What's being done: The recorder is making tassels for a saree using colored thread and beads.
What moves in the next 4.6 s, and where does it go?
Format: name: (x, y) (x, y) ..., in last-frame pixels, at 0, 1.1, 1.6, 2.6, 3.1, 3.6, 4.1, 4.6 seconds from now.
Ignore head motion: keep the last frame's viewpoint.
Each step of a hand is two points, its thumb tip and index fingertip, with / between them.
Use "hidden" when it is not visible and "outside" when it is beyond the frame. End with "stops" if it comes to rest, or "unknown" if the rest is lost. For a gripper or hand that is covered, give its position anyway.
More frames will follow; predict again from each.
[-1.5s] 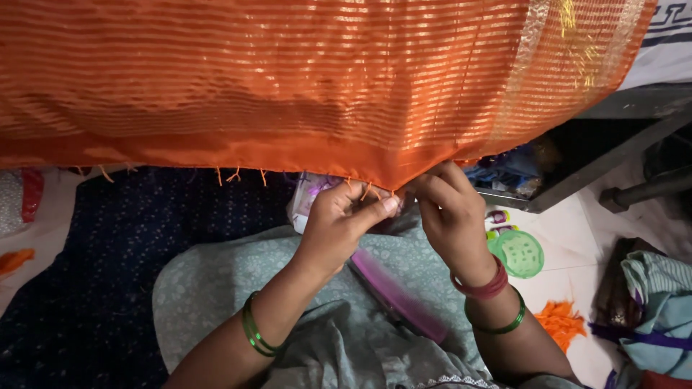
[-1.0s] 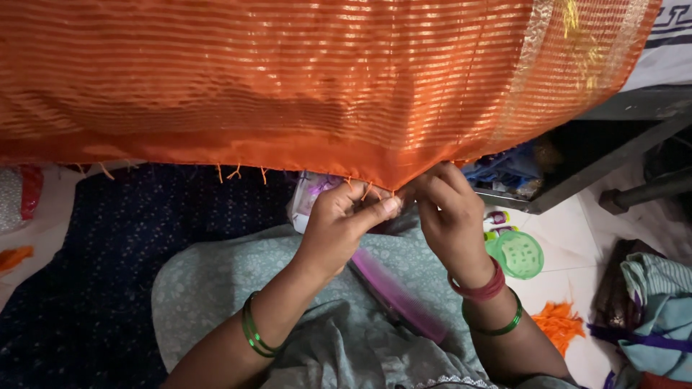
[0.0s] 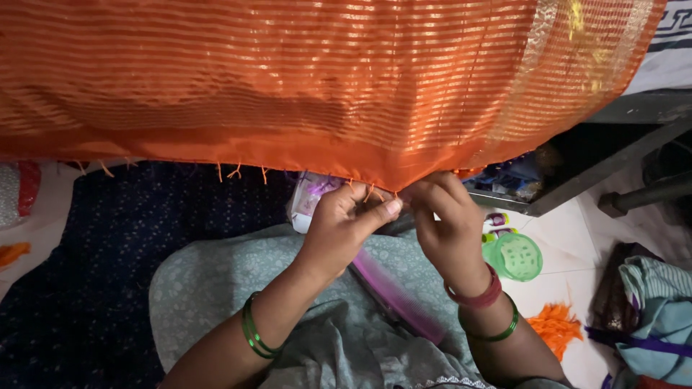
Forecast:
orange tassel thread bundle: hidden (388, 227) (385, 229) (459, 167) (456, 178) (419, 246) (387, 214) (394, 213)
thin metal hook needle: hidden hidden hidden (590, 103) (565, 128) hidden hidden hidden
left hand: (392, 203)/(392, 208) (399, 193)/(416, 190) (402, 190)/(414, 200) (398, 195)/(404, 203) (382, 210)/(392, 211) (382, 205)/(386, 204) (380, 213)/(391, 208) (390, 195)/(396, 205)
right hand: (419, 198)/(410, 191) (433, 199)/(432, 189) (447, 186)/(458, 182) (633, 92)/(649, 95) (605, 120)/(604, 123) (499, 247)/(484, 249) (408, 181)/(390, 189) (396, 213)/(384, 220)

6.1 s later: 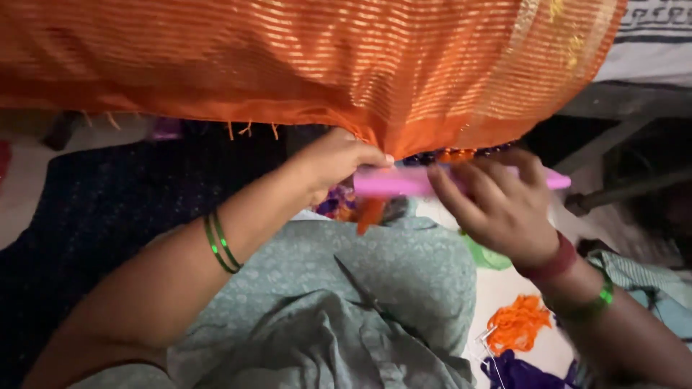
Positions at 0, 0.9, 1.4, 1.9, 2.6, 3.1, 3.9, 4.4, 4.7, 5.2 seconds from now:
pink comb: (460, 180) (435, 205) (443, 235) (370, 271) stops
orange tassel thread bundle: (371, 207) (370, 187) (361, 201) (378, 213) (376, 206) (396, 202) (379, 205) (384, 207) (378, 213) (384, 195)
left hand: (388, 158)/(391, 164) (381, 162)/(388, 165) (384, 162)/(387, 176) (383, 203)/(389, 210) (384, 187)/(387, 186) (398, 190)/(399, 181) (389, 183)/(394, 186) (393, 185)/(397, 191) (394, 183)/(397, 189) (378, 164)/(388, 175)
right hand: (442, 198)/(425, 180) (437, 209)/(415, 196) (439, 231)/(431, 228) (405, 190)/(386, 174) (389, 197)/(388, 181) (407, 186)/(386, 184) outside (596, 58)/(598, 45) (560, 146)/(563, 156) (594, 262)/(596, 234)

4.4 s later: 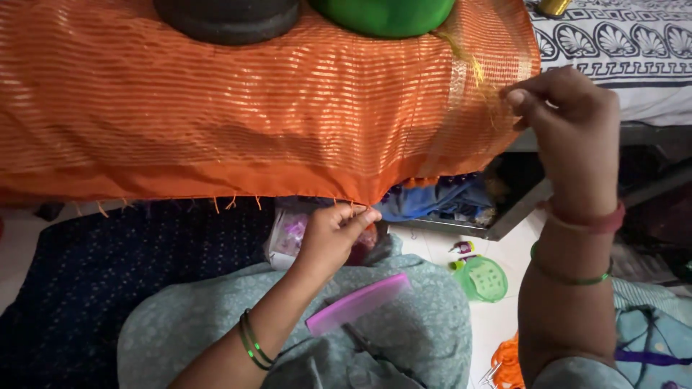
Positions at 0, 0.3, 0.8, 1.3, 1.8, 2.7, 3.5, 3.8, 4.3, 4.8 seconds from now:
orange tassel thread bundle: (365, 236) (360, 242) (364, 224) (370, 228) (377, 232) (377, 227) (356, 229) (353, 229) (348, 227) (345, 233)
gold thread strand: (501, 110) hidden hidden hidden (369, 252) (365, 244) hidden hidden (363, 196) hidden
left hand: (372, 215)/(377, 220) (372, 213)/(376, 218) (355, 197)/(366, 205) (372, 216)/(377, 219) (376, 208)/(387, 220) (378, 208)/(385, 214) (359, 203)/(366, 204) (358, 209)/(356, 202) (358, 206)/(360, 200) (350, 200)/(341, 203)
right hand: (518, 96)/(519, 85) (503, 168)/(505, 177) (556, 269)/(553, 244) (370, 254)/(359, 217) (374, 256)/(403, 236) (372, 258)/(379, 244) (345, 185)/(339, 178) (357, 183)/(350, 176) (389, 207)/(382, 197) (346, 188)/(343, 180)

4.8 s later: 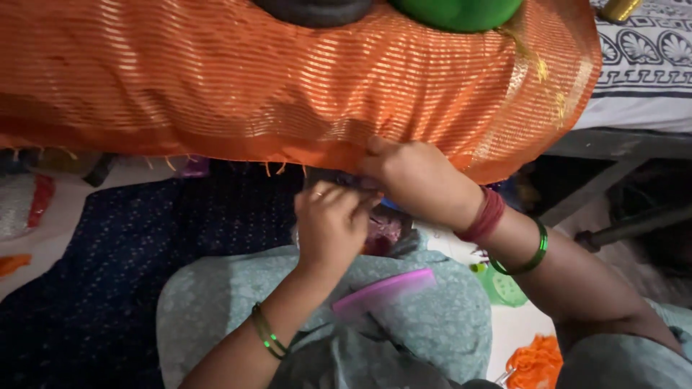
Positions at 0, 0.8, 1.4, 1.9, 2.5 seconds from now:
orange tassel thread bundle: (368, 231) (363, 241) (373, 227) (389, 221) (393, 208)
left hand: (377, 199)/(368, 201) (371, 213)/(376, 203) (382, 207)/(380, 202) (374, 195)/(374, 199) (394, 215)/(387, 212)
right hand: (375, 187)/(372, 178) (409, 228)/(387, 213) (399, 199)/(401, 197) (403, 203)/(398, 208) (399, 206)/(400, 207)

